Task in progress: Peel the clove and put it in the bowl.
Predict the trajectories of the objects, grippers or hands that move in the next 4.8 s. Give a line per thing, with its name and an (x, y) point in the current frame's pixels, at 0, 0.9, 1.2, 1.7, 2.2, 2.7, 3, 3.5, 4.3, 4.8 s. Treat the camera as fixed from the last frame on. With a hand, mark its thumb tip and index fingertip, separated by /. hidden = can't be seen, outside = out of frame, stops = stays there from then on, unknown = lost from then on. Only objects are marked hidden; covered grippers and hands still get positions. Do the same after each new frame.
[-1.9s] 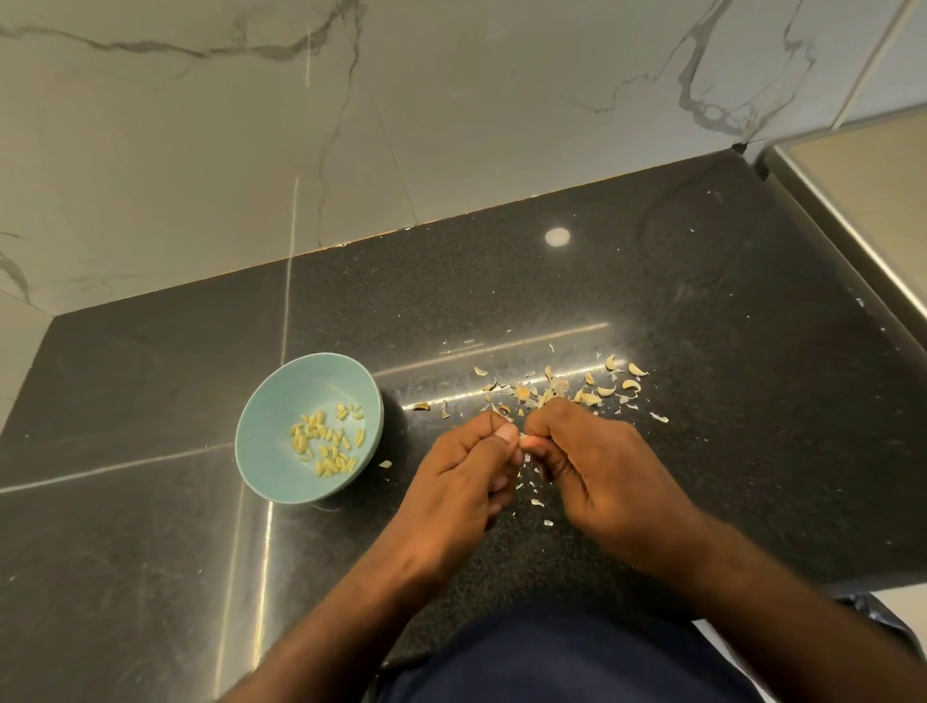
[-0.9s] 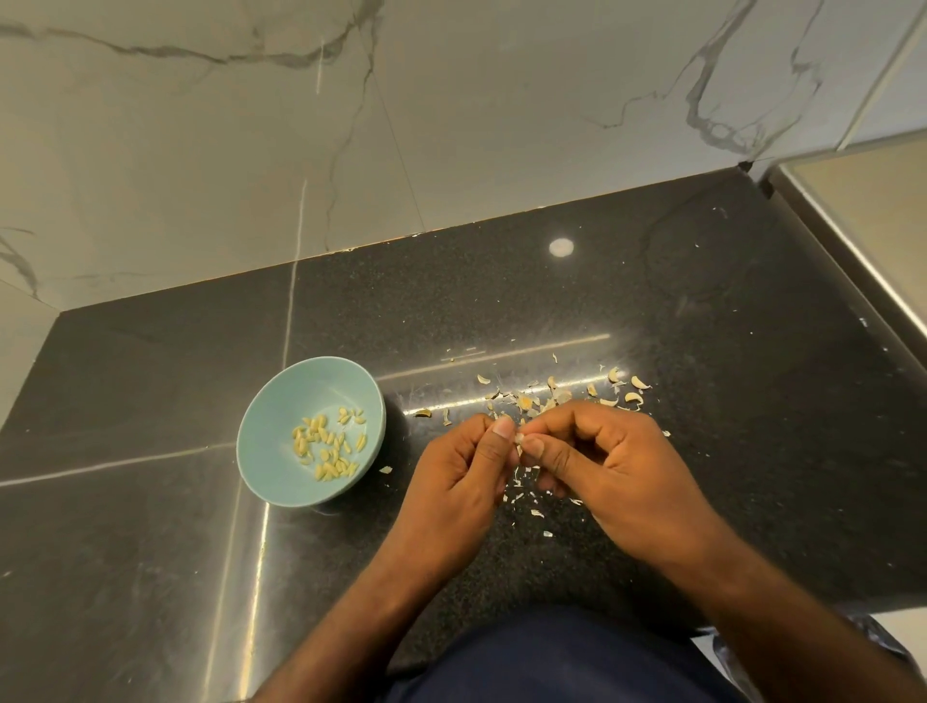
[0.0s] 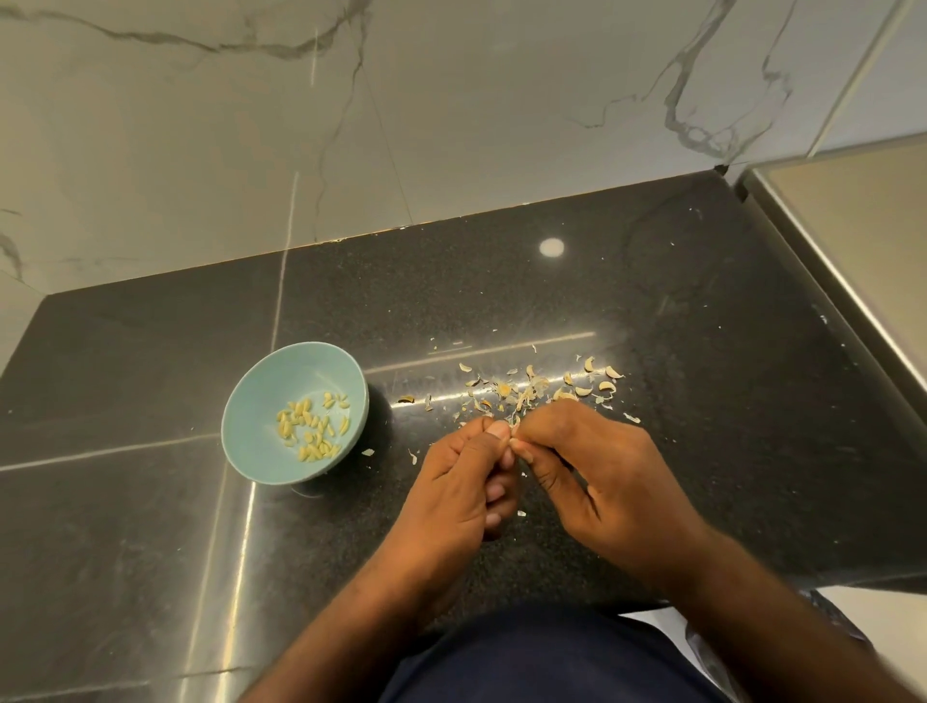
small garlic clove: (511, 433) (517, 402) (515, 399) (495, 413) (461, 430) (455, 432) (441, 435) (490, 417) (501, 415) (450, 389)
left hand: (504, 421)/(512, 467) (514, 398)/(520, 402) (503, 399)/(515, 397) (492, 418)/(484, 389) (457, 431)/(460, 386) (446, 410)/(451, 388) (433, 410)/(435, 385) (487, 417)/(486, 441) (497, 414)/(509, 443) (441, 387)/(456, 393)
right hand: (523, 441)/(515, 442) (518, 410)/(516, 420) (519, 400)/(516, 412) (506, 418)/(495, 394) (469, 428)/(474, 457) (472, 425)/(479, 446) (447, 433)/(454, 438) (493, 411)/(498, 438) (502, 409)/(511, 445) (485, 355)/(487, 403)

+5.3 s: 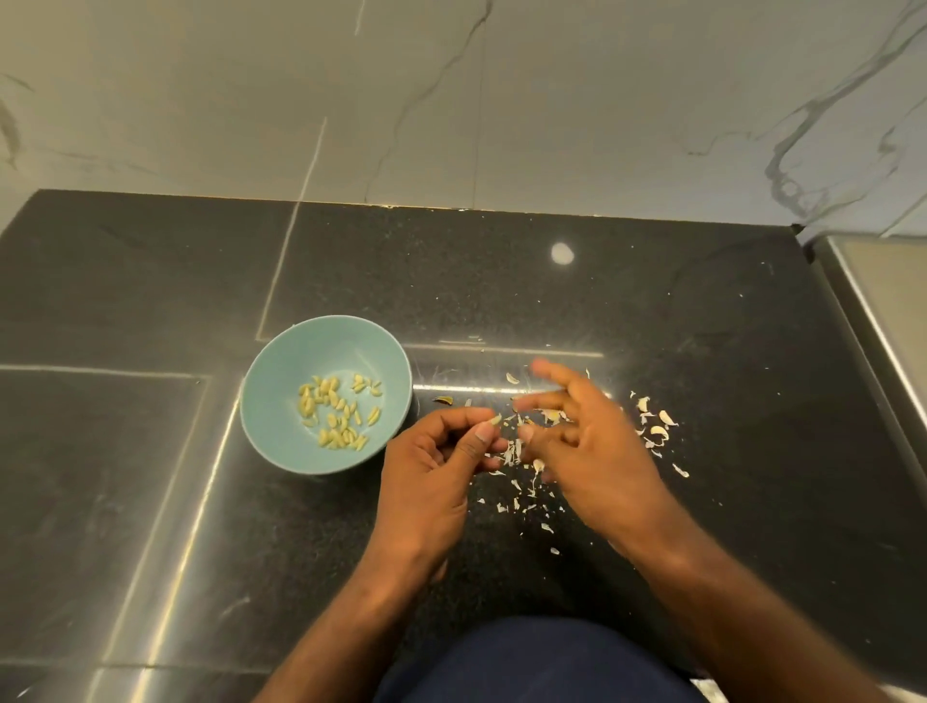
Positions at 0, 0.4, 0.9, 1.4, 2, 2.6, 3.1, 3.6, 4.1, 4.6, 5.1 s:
small garlic clove: (617, 436) (617, 436) (617, 436) (618, 437) (618, 437) (569, 448) (568, 453) (589, 459) (574, 456) (542, 465) hidden
left hand: (489, 430)/(494, 413) (497, 443)/(499, 429) (444, 448)/(461, 464) (523, 432)/(516, 472) (559, 447)/(567, 451) (572, 453)/(578, 435) (561, 446)/(569, 448) (576, 464)/(591, 462) (568, 455)/(588, 450) (543, 463)/(554, 467) (469, 456)/(478, 479)
right hand: (523, 418)/(522, 390) (507, 427)/(513, 391) (394, 409)/(394, 356) (545, 426)/(542, 411) (623, 440)/(624, 434) (571, 452)/(565, 452) (569, 455)/(561, 455) (587, 457)/(587, 447) (575, 458)/(567, 449) (549, 464)/(537, 459) (523, 501)/(517, 506)

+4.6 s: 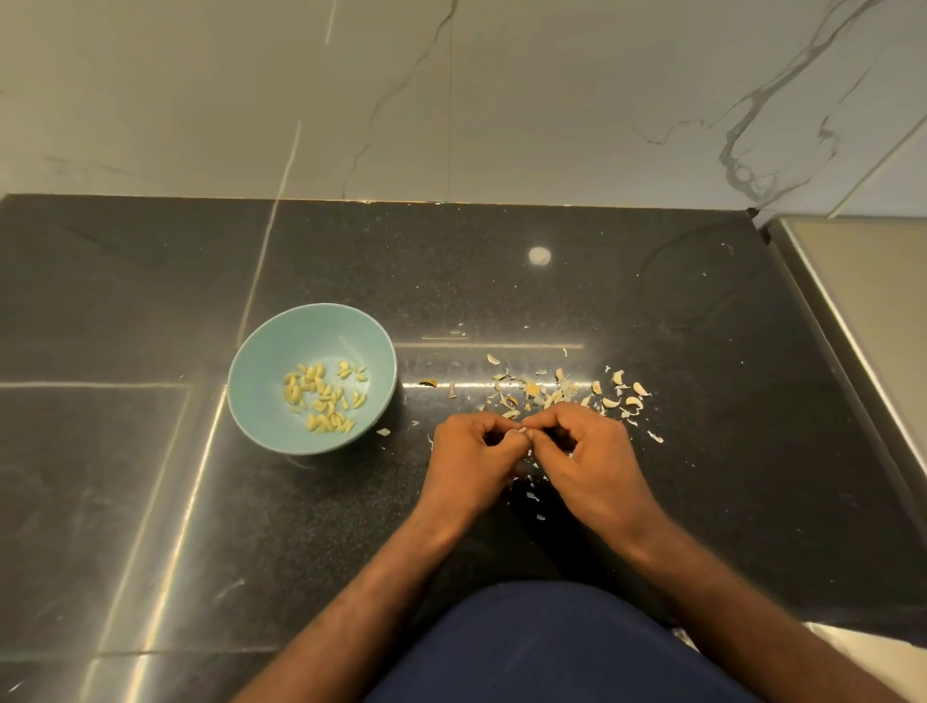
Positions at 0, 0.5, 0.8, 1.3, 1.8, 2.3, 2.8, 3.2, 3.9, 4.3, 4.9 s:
small garlic clove: (523, 431) hidden hidden hidden (508, 471) (511, 430) (503, 434) (495, 444) (494, 428) (507, 425) (509, 431)
left hand: (524, 431)/(535, 434) (454, 430)/(463, 452) (449, 430)/(455, 453) (456, 435)/(459, 459) (456, 438)/(465, 438) (501, 441)/(511, 436) (495, 440)/(507, 438) (491, 449)/(500, 454) (480, 425)/(493, 441) (507, 438)/(506, 418) (511, 445)/(511, 426)
right hand: (530, 431)/(518, 427) (508, 471)/(502, 476) (501, 495)/(502, 503) (499, 489)/(499, 499) (511, 481)/(504, 472) (521, 436)/(511, 418) (515, 439)/(500, 424) (507, 448)/(492, 438) (505, 436)/(496, 430) (511, 430)/(503, 418) (510, 432)/(502, 427)

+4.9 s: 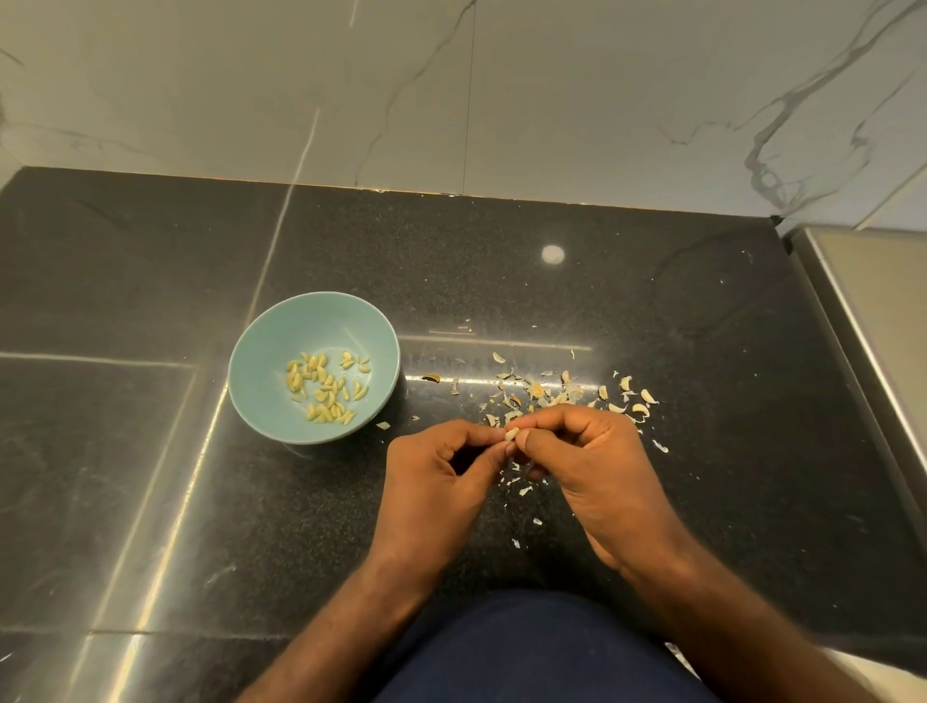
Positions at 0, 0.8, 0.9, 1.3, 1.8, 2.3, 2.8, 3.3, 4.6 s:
small garlic clove: (511, 433) (512, 431) (510, 431) (494, 420) (504, 432) (510, 440) (504, 436) (498, 434) (496, 438)
left hand: (512, 448)/(514, 429) (510, 441)/(510, 436) (504, 439)/(511, 440) (490, 419)/(502, 424) (503, 445)/(507, 428) (507, 453)/(520, 439) (502, 450)/(512, 436) (497, 438)/(501, 438) (490, 438)/(496, 446)
right hand: (512, 435)/(504, 429) (509, 432)/(505, 433) (511, 432)/(507, 435) (542, 427)/(541, 449) (514, 435)/(506, 426) (513, 444)/(511, 446) (521, 433)/(527, 446) (506, 449)/(492, 421) (504, 447)/(494, 436)

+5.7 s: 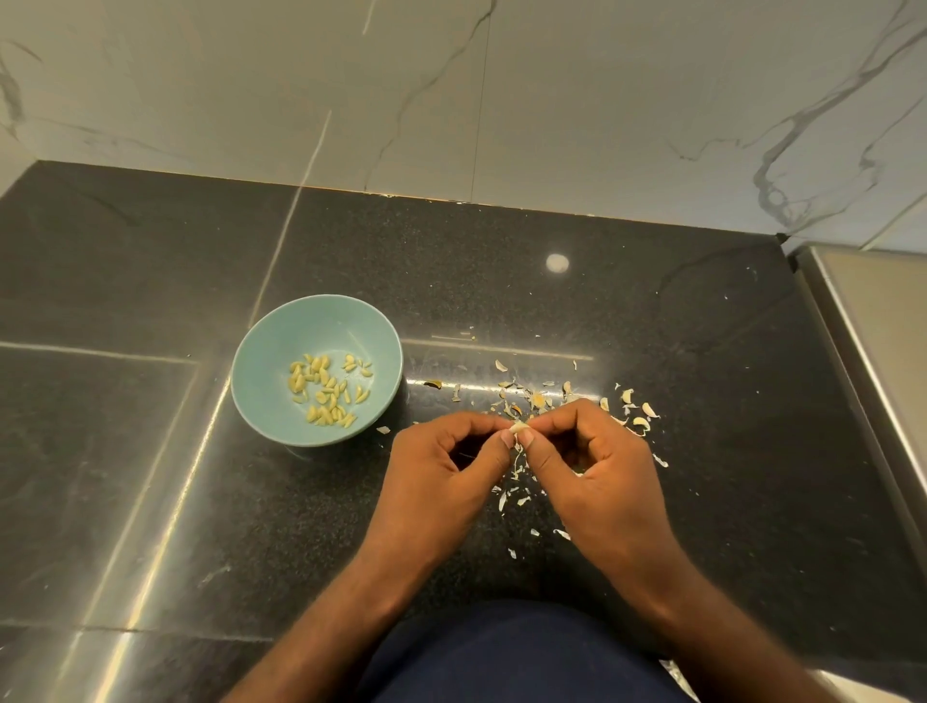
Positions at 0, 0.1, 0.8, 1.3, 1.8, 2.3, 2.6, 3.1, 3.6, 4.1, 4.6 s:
small garlic clove: (517, 429) (516, 431) (501, 439) (517, 431) (507, 443) (528, 431) (529, 421) (519, 431) (508, 429) stops
left hand: (513, 435)/(525, 425) (512, 437)/(526, 427) (501, 443)/(500, 457) (508, 438)/(522, 422) (504, 450)/(499, 459) (489, 419)/(504, 423) (477, 437)/(497, 389) (512, 435)/(522, 429) (507, 418)/(494, 463) (504, 405)/(506, 456) (503, 404)/(514, 460)
right hand: (519, 439)/(521, 437) (518, 438)/(517, 437) (512, 441)/(507, 440) (525, 433)/(527, 436) (513, 443)/(512, 447) (529, 433)/(522, 426) (528, 434)/(514, 410) (525, 433)/(515, 449) (516, 427)/(520, 458) (513, 430)/(512, 450) (501, 438)/(503, 439)

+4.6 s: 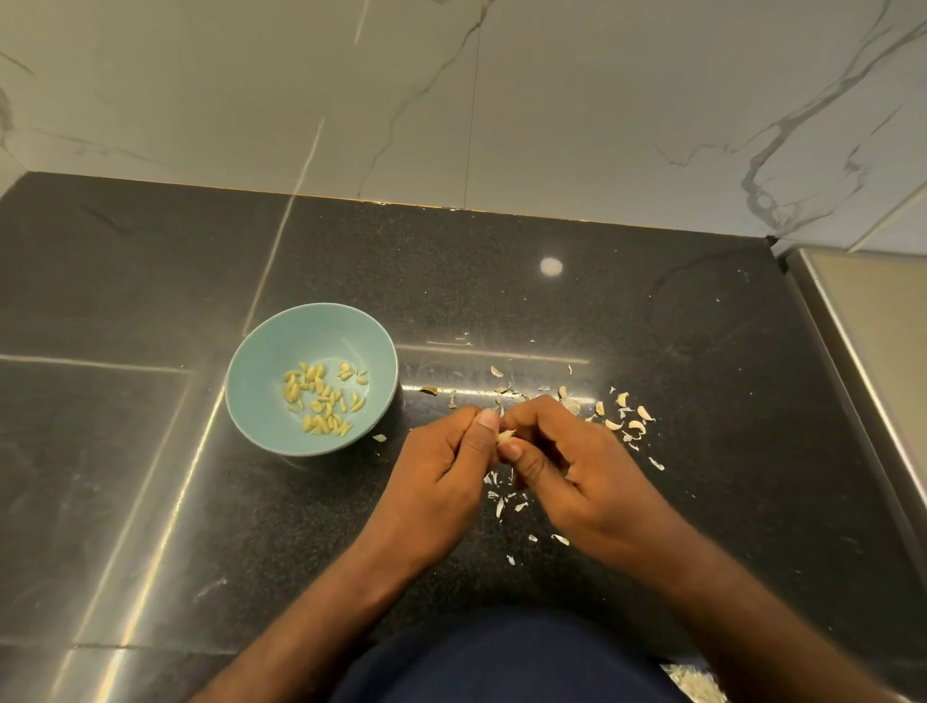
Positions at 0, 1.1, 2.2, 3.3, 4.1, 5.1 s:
left hand: (499, 411)/(511, 468) (489, 428)/(479, 469) (501, 429)/(505, 449) (500, 441)/(510, 437) (499, 447)/(512, 423) (491, 442)/(501, 452)
right hand: (498, 445)/(500, 447) (494, 437)/(505, 477) (505, 433)/(494, 434) (531, 439)/(526, 445) (513, 447)/(517, 460) (508, 451)/(498, 425)

